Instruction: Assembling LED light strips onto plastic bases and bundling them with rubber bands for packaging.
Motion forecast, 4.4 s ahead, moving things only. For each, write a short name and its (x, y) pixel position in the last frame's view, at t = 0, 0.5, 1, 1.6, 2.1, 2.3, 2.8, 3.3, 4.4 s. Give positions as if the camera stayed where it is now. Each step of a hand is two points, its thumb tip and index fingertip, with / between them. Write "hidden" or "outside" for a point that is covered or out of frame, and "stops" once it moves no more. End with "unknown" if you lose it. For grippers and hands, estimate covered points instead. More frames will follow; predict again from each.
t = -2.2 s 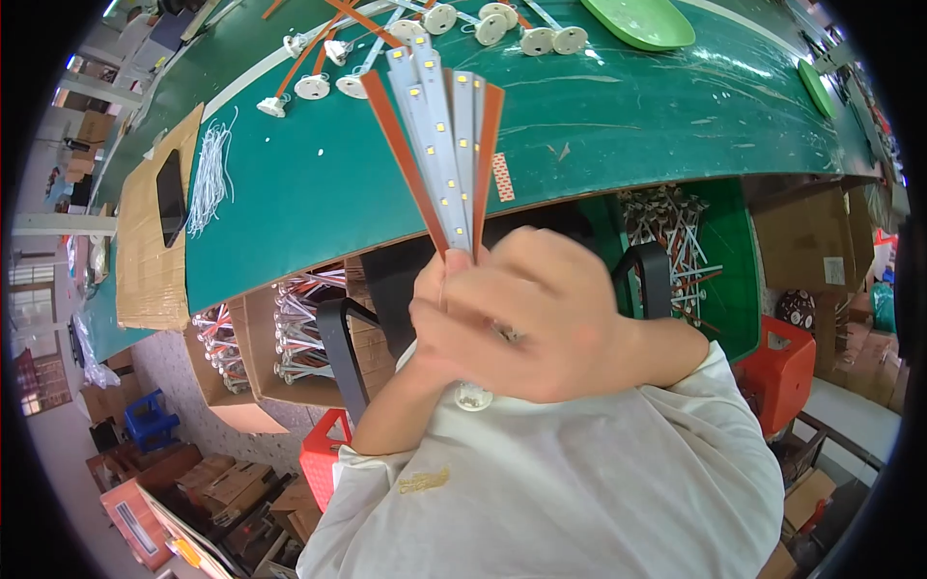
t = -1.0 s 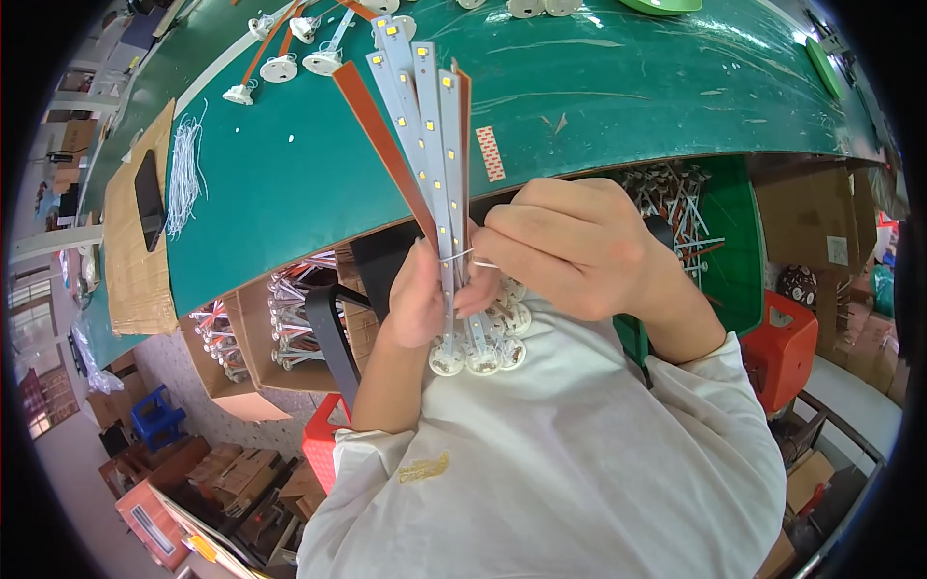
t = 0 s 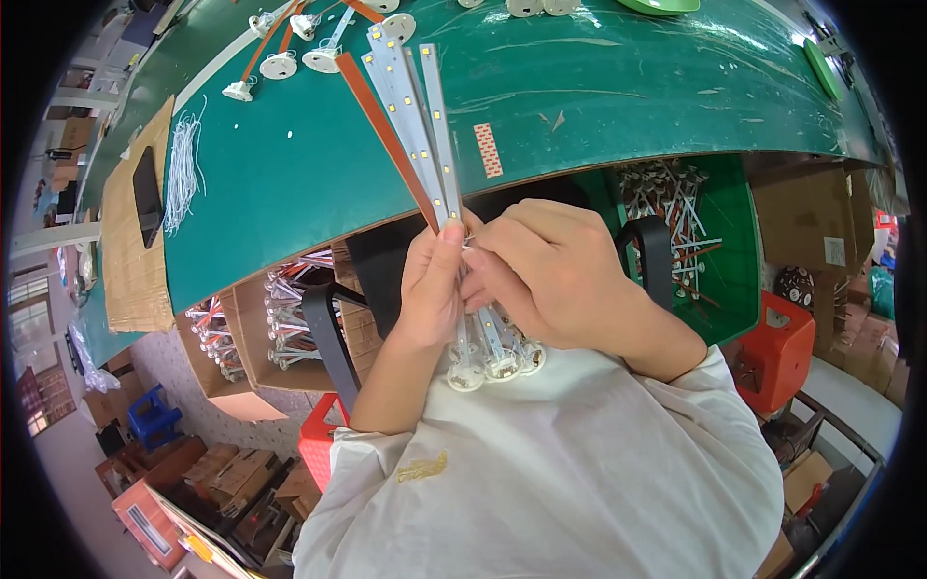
bundle of LED strips with white bases: (448, 220) (456, 218) (446, 226) (453, 222) (475, 230) (477, 241) (498, 247) (497, 231) (497, 219)
white tie band: (466, 245) (472, 245) (459, 257) (464, 268) (478, 252) (482, 264) (500, 277) (500, 262) (501, 243)
left hand: (440, 220)/(482, 244) (454, 215)/(487, 242) (426, 223)/(475, 257) (440, 223)/(491, 245) (423, 245)/(501, 207) (444, 268)/(498, 211) (471, 303)/(511, 242) (458, 266)/(515, 211) (476, 253)/(510, 232)
right hand: (483, 255)/(488, 245) (473, 282)/(490, 288) (485, 279)/(492, 263) (496, 276)/(491, 243) (515, 267)/(516, 242) (508, 268)/(517, 258) (523, 260)/(525, 298) (536, 258)/(530, 225) (545, 229)/(536, 209)

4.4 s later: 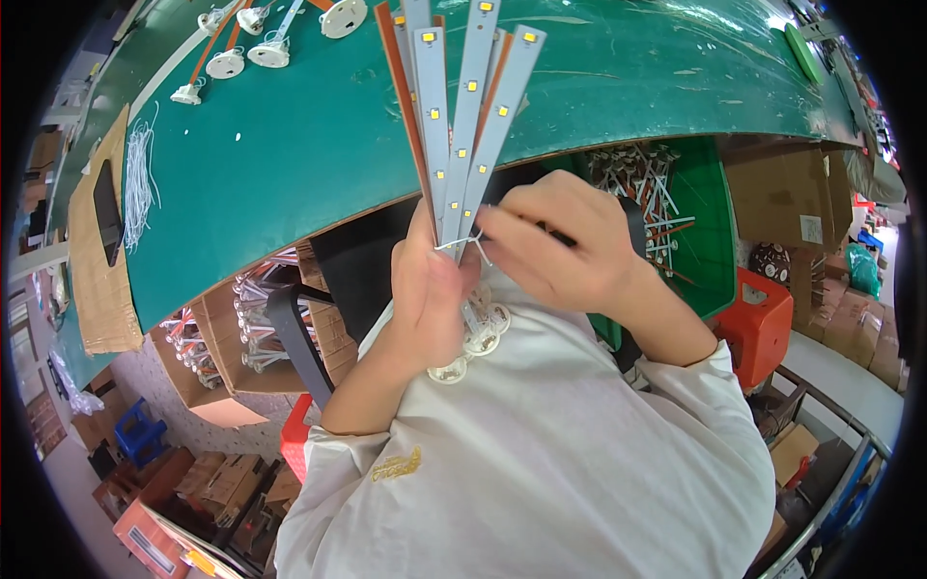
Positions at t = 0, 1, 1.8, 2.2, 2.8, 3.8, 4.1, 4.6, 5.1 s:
bundle of LED strips with white bases: (455, 217) (463, 222) (482, 234) (469, 225) (464, 218) (447, 219) (457, 224) (453, 223) (452, 242)
white tie band: (461, 242) (468, 248) (474, 263) (471, 250) (462, 247) (450, 243) (454, 248) (455, 248) (451, 272)
left hand: (432, 259)/(471, 227) (448, 265)/(471, 202) (462, 282)/(480, 215) (454, 290)/(458, 203) (449, 277)/(463, 203) (432, 258)/(452, 200) (438, 259)/(461, 205) (428, 261)/(455, 203) (409, 285)/(463, 196)
right hand: (509, 223)/(497, 204) (526, 244)/(515, 227) (493, 269)/(490, 267) (505, 227)/(498, 264) (485, 247)/(482, 232) (484, 248)/(475, 231) (478, 248)/(477, 244) (494, 234)/(483, 222) (479, 260)/(473, 263)

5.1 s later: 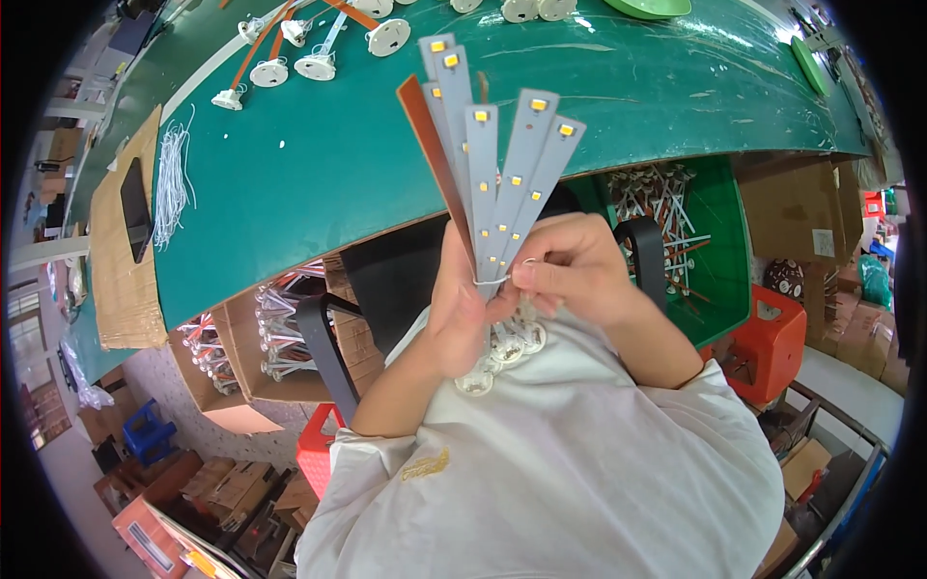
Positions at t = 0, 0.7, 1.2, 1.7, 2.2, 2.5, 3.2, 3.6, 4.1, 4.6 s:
bundle of LED strips with white bases: (492, 253) (355, 276) (228, 404) (298, 283) (286, 223) (309, 199) (294, 235) stops
white tie band: (492, 281) (341, 329) hidden hidden hidden hidden hidden hidden hidden hidden
tied bundle of white and orange LED strips: hidden hidden hidden (265, 291) (265, 291) (265, 291) (285, 275) (291, 271) (302, 268) (304, 268)
tied bundle of white LED strips: hidden hidden hidden (259, 334) (259, 334) (259, 334) (259, 334) (259, 334) (259, 334) (276, 322)
left hand: (462, 288)/(503, 210) (254, 307)/(415, 352) (196, 416)/(213, 401) (298, 282)/(299, 292) (288, 226)/(289, 220) (312, 201)/(314, 197) (305, 259)/(301, 280) (295, 264)/(294, 272) (321, 254)/(311, 277) (323, 301)/(313, 315)
right hand: (519, 270)/(513, 273) (394, 263)/(399, 199) (300, 234)/(284, 224) (305, 214)/(308, 193) (312, 214)/(336, 142) (295, 224)/(309, 188) unknown

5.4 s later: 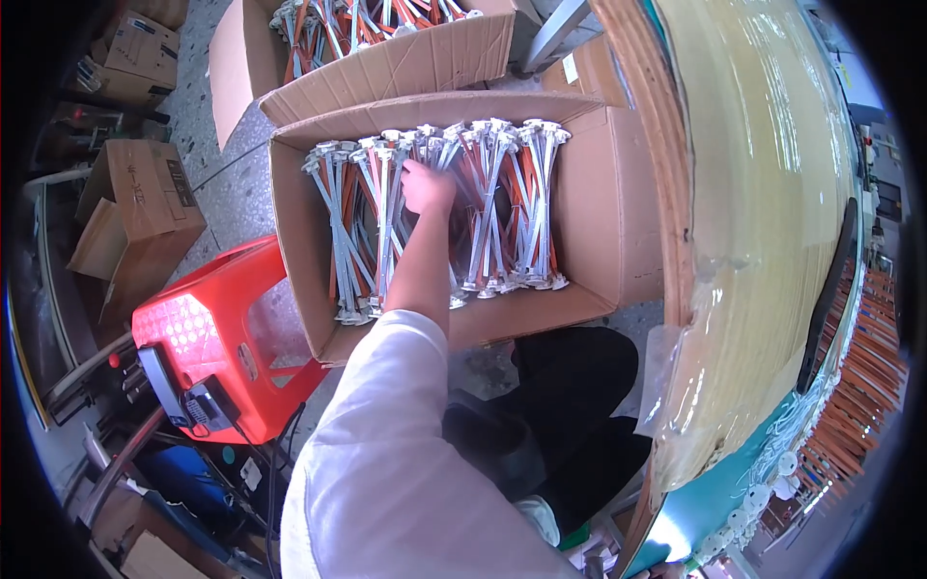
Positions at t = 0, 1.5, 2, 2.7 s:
left hand: (441, 171)/(414, 170) (453, 206)/(414, 197) (453, 269)/(433, 274) (437, 346)/(429, 321)
right hand: (652, 570)/(658, 564) (650, 569)/(659, 562) (648, 560)/(654, 560) (638, 555)/(653, 558)

